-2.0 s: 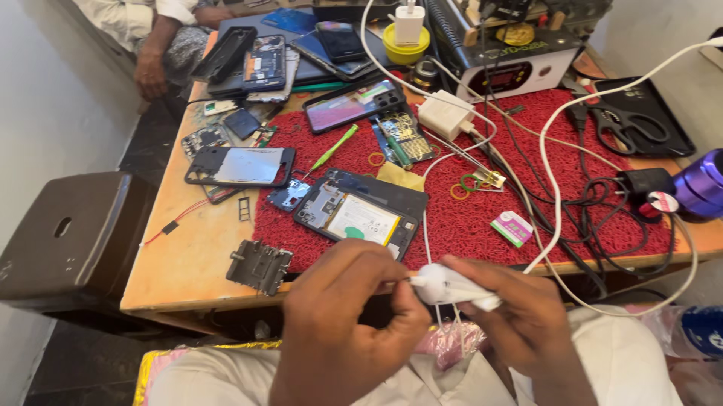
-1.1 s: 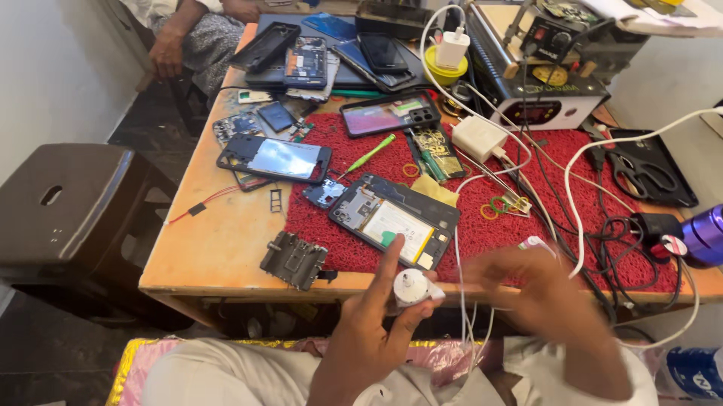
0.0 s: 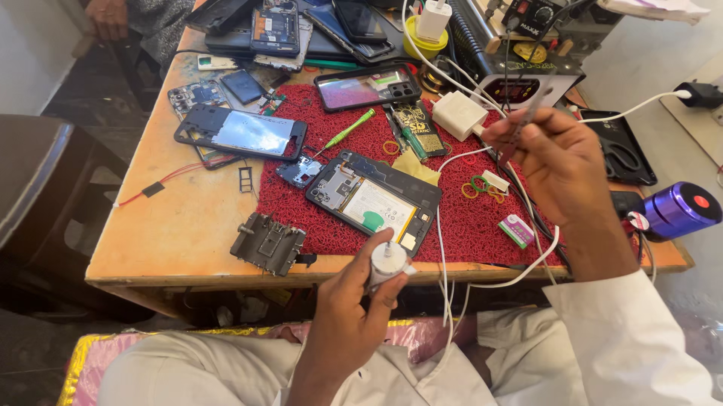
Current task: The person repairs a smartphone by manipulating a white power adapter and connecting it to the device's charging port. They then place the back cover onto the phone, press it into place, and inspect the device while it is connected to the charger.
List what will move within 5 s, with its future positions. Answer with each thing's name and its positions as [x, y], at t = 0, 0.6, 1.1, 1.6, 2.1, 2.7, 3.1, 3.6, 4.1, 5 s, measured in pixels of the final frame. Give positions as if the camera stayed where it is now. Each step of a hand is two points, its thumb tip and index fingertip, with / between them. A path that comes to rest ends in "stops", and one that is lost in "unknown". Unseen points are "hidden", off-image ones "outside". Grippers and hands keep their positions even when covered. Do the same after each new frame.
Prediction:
white glue tube: [387, 263] [427, 291] [434, 294] [438, 290] [443, 297] [455, 319] [487, 357] [473, 326] [468, 319] [472, 318]
metal tweezers: [524, 124] [487, 265] [489, 275] [493, 277] [487, 282] [492, 292] [547, 301] [538, 315] [535, 312] [530, 314]
left hand: [400, 278]/[390, 233] [434, 310]/[416, 247] [443, 316]/[425, 252] [444, 311]/[417, 250] [453, 310]/[413, 260] [470, 345]/[459, 286] [498, 392]/[508, 332] [487, 352]/[466, 283] [473, 342]/[451, 275] [470, 334]/[451, 279]
right hand: [530, 131]/[517, 122] [503, 273]/[494, 241] [507, 286]/[498, 252] [511, 277]/[512, 258] [500, 277]/[507, 264] [500, 299]/[497, 286] [556, 304]/[556, 274] [545, 327]/[556, 294] [539, 321]/[554, 294] [524, 315]/[546, 296]

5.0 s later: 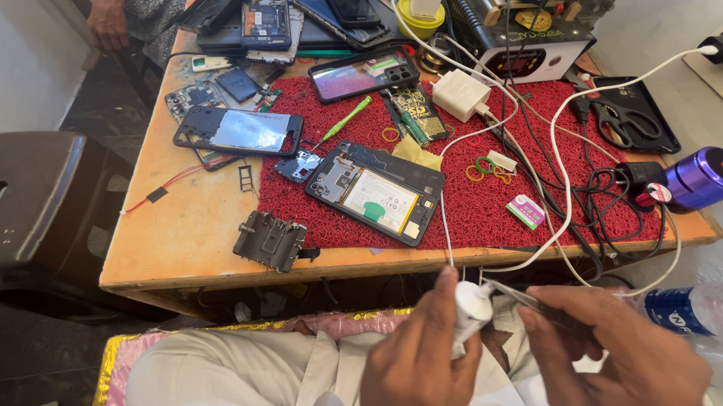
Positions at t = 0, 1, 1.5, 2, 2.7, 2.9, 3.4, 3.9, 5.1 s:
white glue tube: [470, 308] [474, 309] [462, 307] [465, 308] [468, 315] [469, 315] [468, 314] [468, 313] [500, 358]
metal tweezers: [531, 301] [513, 293] [513, 291] [518, 289] [540, 281] [544, 306] [543, 303] [525, 293] [562, 363]
left hand: [469, 325]/[444, 269] [470, 326]/[451, 271] [458, 317]/[439, 264] [464, 317]/[444, 266] [467, 325]/[450, 272] [468, 325]/[451, 273] [467, 324]/[448, 273] [464, 322]/[448, 274] [490, 378]/[502, 314]
right hand: [525, 302]/[547, 282] [520, 308]/[522, 275] [528, 304]/[529, 276] [541, 287]/[540, 276] [557, 291]/[562, 267] [544, 310]/[557, 286] [536, 304]/[553, 287] [548, 290]/[543, 277] [566, 375]/[551, 338]

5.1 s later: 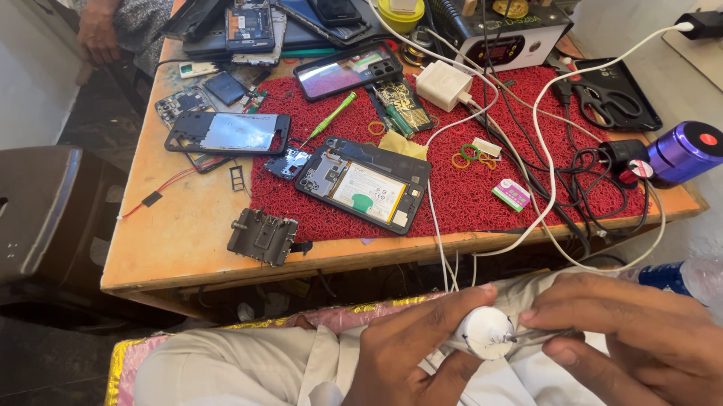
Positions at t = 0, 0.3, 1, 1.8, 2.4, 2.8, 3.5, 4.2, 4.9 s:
white glue tube: [483, 333] [484, 344] [480, 340] [444, 311] [452, 331] [455, 334] [461, 337] [425, 294] [441, 324]
metal tweezers: [544, 334] [545, 353] [532, 332] [547, 330] [518, 347] [517, 344] [515, 340] [545, 335] [496, 329]
left hand: [476, 353]/[483, 291] [470, 358]/[489, 303] [481, 369]/[488, 306] [438, 326]/[445, 274] [434, 337]/[459, 295] [435, 340]/[463, 295] [452, 348]/[471, 299] [429, 319]/[430, 265] [434, 338]/[452, 292]
right hand: [549, 346]/[533, 312] [555, 366]/[534, 344] [556, 340]/[538, 323] [547, 343]/[539, 305] [535, 354]/[518, 326] [538, 350]/[511, 329] [538, 341]/[515, 326] [557, 333]/[541, 342] [511, 340]/[489, 309]

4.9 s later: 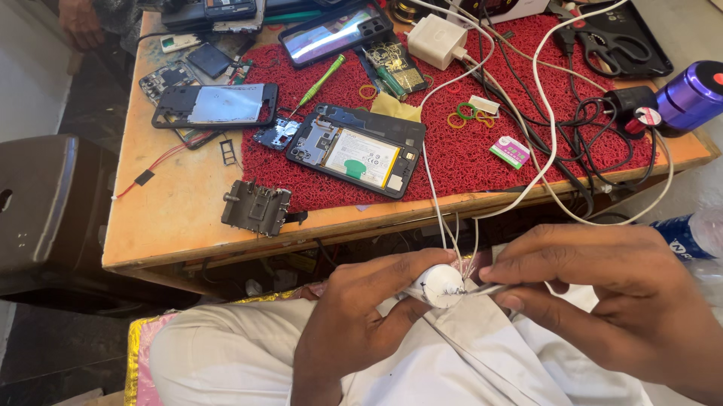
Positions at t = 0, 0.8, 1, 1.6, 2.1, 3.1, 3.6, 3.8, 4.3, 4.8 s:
white glue tube: [437, 286] [441, 291] [442, 291] [440, 284] [439, 280] [435, 274] [437, 276] [437, 276] [441, 282] [430, 270]
metal tweezers: [493, 289] [496, 290] [497, 290] [489, 276] [485, 271] [481, 268] [501, 262] [485, 267] [498, 270] [500, 266]
right hand: [509, 300]/[485, 269] [515, 304]/[491, 276] [514, 304]/[494, 279] [511, 282]/[497, 259] [499, 285]/[492, 265] [499, 278]/[492, 257] [500, 282]/[487, 255] [503, 280]/[492, 257] [499, 291]/[493, 266] [514, 274]/[507, 251]

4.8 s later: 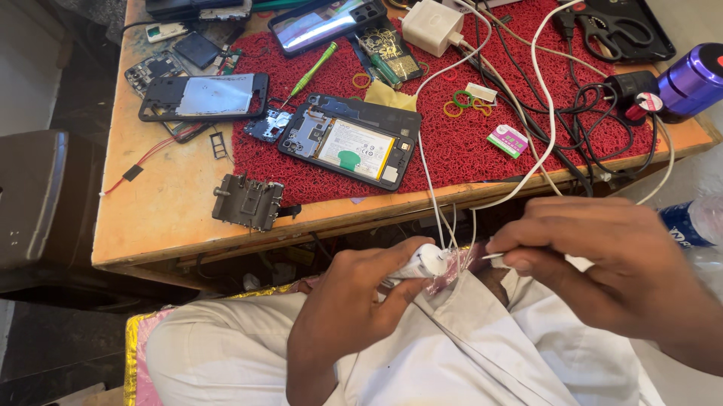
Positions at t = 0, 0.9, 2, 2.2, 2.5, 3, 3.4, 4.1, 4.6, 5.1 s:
white glue tube: [424, 262] [429, 265] [420, 255] [421, 257] [422, 261] [425, 267] [428, 254] [444, 219] [458, 208] [478, 135]
metal tweezers: [495, 256] [510, 243] hidden hidden hidden outside [532, 5] outside stops
left hand: [425, 284]/[427, 241] [426, 290]/[435, 241] [413, 277]/[423, 235] [400, 234]/[416, 197] [395, 219]/[408, 179] [425, 289]/[435, 247] [440, 275]/[438, 230] [455, 229]/[449, 213] [458, 233]/[437, 192] [336, 165]/[289, 80]
right hand: [509, 265]/[502, 241] [522, 258]/[506, 250] [565, 38]/[558, 52] [537, 29]/[536, 32] [544, 73]/[559, 45] outside outside [462, 249]/[456, 212] [482, 226]/[463, 198] [495, 150]/[479, 133]

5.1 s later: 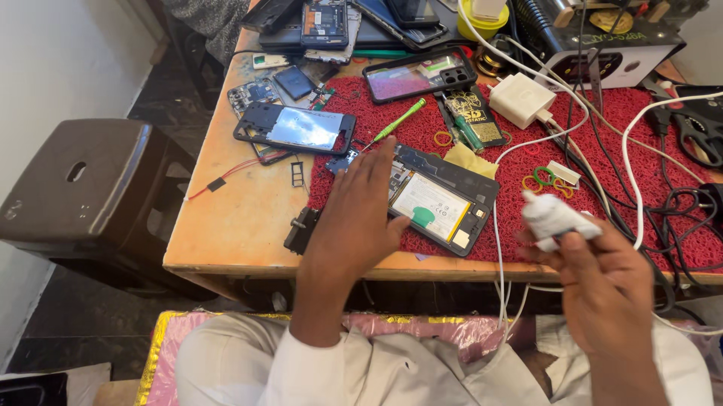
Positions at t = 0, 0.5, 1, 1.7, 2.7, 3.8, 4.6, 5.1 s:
white glue tube: [556, 219] [518, 206] [508, 211] [516, 187] [456, 179] [457, 179] [475, 184] [488, 186]
opened smartphone with exposed white battery: [434, 202] [434, 202] [434, 188] [450, 193] [417, 188] [415, 192] [420, 191] [425, 189]
left hand: [408, 218]/[386, 135] [426, 241]/[401, 138] [427, 239]/[381, 136] [437, 248]/[390, 161] [428, 242]/[377, 168] [424, 242]/[382, 181] stops
right hand: [573, 239]/[556, 217] [529, 216]/[511, 204] [524, 221]/[506, 211] [533, 195]/[521, 185] [469, 182]/[475, 180] [469, 184]/[472, 173] [488, 189]/[490, 177] [502, 194]/[509, 188]

